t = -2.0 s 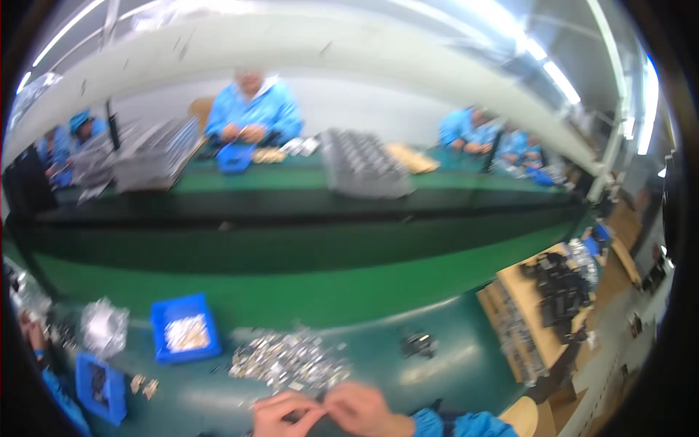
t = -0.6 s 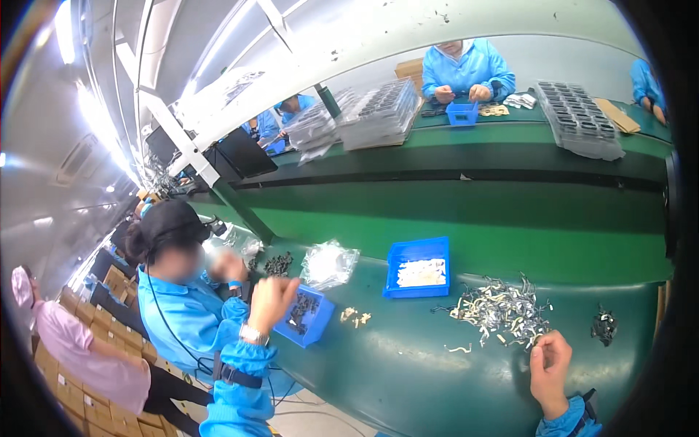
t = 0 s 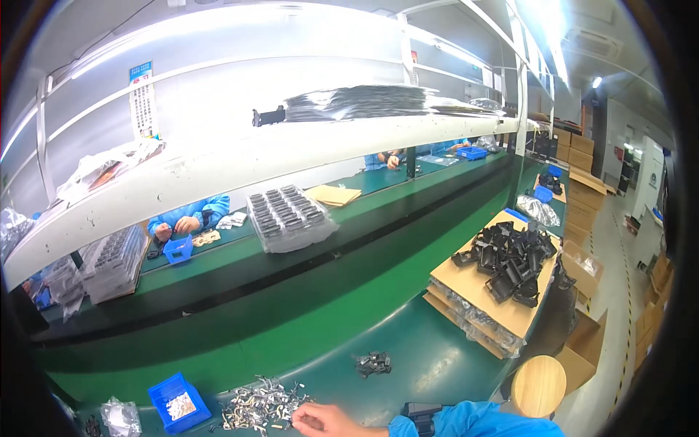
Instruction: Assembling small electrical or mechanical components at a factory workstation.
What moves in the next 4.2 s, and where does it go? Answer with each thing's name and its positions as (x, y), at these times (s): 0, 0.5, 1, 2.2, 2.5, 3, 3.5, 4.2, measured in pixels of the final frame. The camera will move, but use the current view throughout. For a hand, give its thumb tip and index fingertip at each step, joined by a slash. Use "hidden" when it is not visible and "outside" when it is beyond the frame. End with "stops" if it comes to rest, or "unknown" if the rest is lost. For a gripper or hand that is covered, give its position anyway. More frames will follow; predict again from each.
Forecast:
right hand: (294, 425)/(297, 422) (295, 422)/(297, 419) (299, 417)/(301, 413) (310, 427)/(312, 426) (309, 431)/(317, 430) (311, 433)/(320, 431) stops

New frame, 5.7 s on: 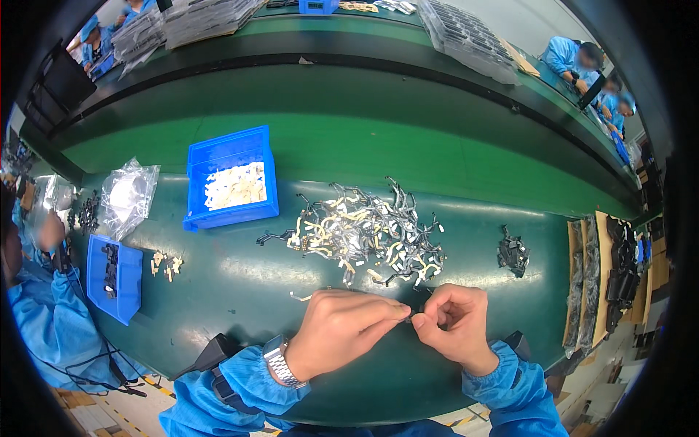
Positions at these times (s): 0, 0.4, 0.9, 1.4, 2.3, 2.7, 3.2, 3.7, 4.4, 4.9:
small black plastic housing: (407, 319) (408, 321) (410, 323) (410, 322) (408, 316) (408, 316) (405, 313) (403, 314) (397, 304) (374, 302)
thin black flex cable: (413, 316) (415, 316) (419, 317) hidden hidden hidden hidden (410, 311) (405, 301) hidden
right hand: (411, 320)/(427, 321) (411, 320)/(427, 319) (412, 326)/(413, 317) (419, 322)/(409, 318) (416, 310)/(415, 305) (414, 309)/(415, 305) (416, 309)/(414, 305) (415, 311)/(411, 309) (417, 304)/(404, 295) (382, 309)/(373, 303)

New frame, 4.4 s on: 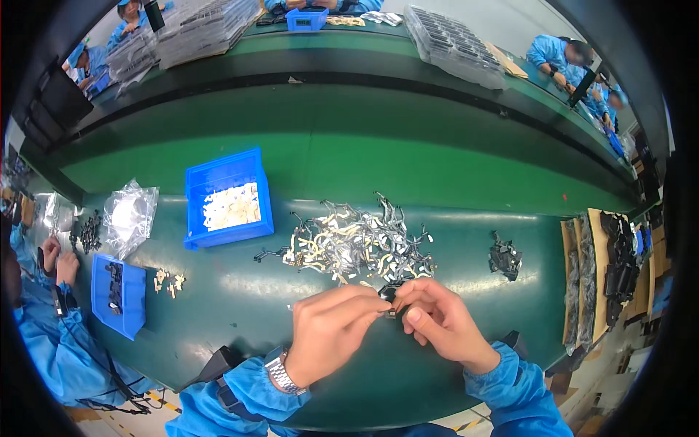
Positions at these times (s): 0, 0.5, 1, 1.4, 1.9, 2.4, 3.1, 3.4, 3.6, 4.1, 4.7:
small black plastic housing: (391, 312) (369, 312) (360, 309) (392, 311) (392, 319) (393, 324) (392, 324) (392, 324) (388, 323) stops
thin black flex cable: (399, 309) hidden hidden hidden (403, 313) (402, 318) (402, 318) (403, 318) (405, 320) (397, 324) (395, 325)
left hand: (373, 311)/(382, 303) (355, 311)/(367, 309) (351, 308)/(358, 300) (372, 312)/(382, 310) (374, 316)/(385, 311) (379, 321)/(388, 313) (370, 320)/(386, 315) (369, 322)/(385, 317) (368, 319)/(381, 315) (375, 321)/(384, 315) (374, 323)/(385, 315)
right hand: (410, 312)/(398, 304) (377, 318)/(369, 312) (373, 312)/(366, 303) (397, 317)/(392, 312) (401, 317)/(395, 317) (401, 323)/(395, 328) (404, 325)/(397, 329) (404, 327)/(396, 331) (407, 326)/(399, 331) (403, 328)/(394, 334) (401, 330)/(397, 335)

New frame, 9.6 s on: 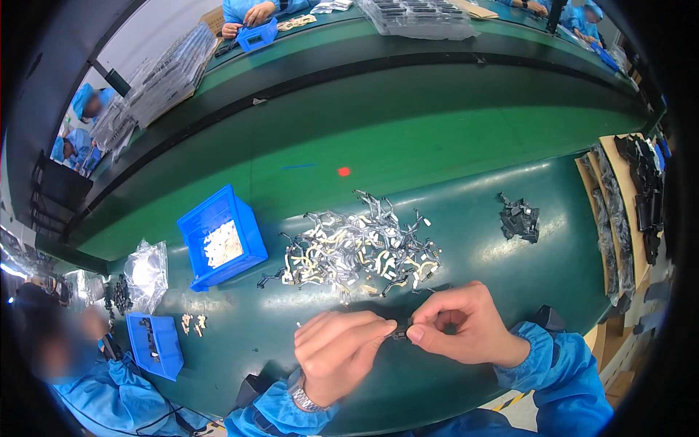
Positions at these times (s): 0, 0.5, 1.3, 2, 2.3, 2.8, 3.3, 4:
small black plastic housing: (400, 332) (398, 334) (405, 338) (409, 349) (398, 327) (392, 320) hidden hidden
left hand: (382, 331)/(389, 322) (383, 330)/(388, 323) (386, 331)/(390, 326) (384, 347)/(400, 334) (388, 330)/(388, 321) (389, 320)/(385, 317) outside unknown
right hand: (410, 332)/(413, 330) (408, 334)/(410, 331) (414, 331)/(404, 333) (407, 338)/(409, 341) (415, 322)/(401, 307) (401, 324)/(395, 310) (555, 192)/(553, 188) (551, 187)/(538, 184)

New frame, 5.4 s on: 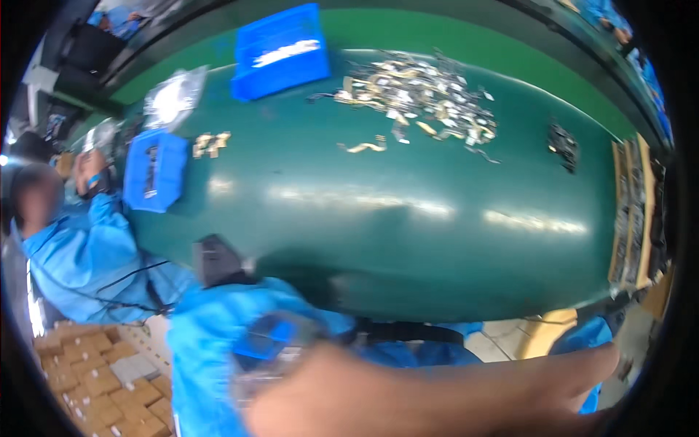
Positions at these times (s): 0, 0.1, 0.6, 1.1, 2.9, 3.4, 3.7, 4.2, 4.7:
small cream-backed flex piece: hidden hidden hidden hidden hidden hidden hidden (216, 163) (452, 166)
left hand: outside outside (546, 423)/(577, 385) (555, 356)/(572, 308) (190, 193)/(189, 183) (234, 145)/(230, 144) (209, 147)/(210, 143) (219, 141)/(217, 138) (442, 166)/(441, 156)
right hand: (480, 434)/(477, 423) (480, 427)/(477, 416) (487, 414)/(497, 396) (504, 405)/(486, 398) unknown

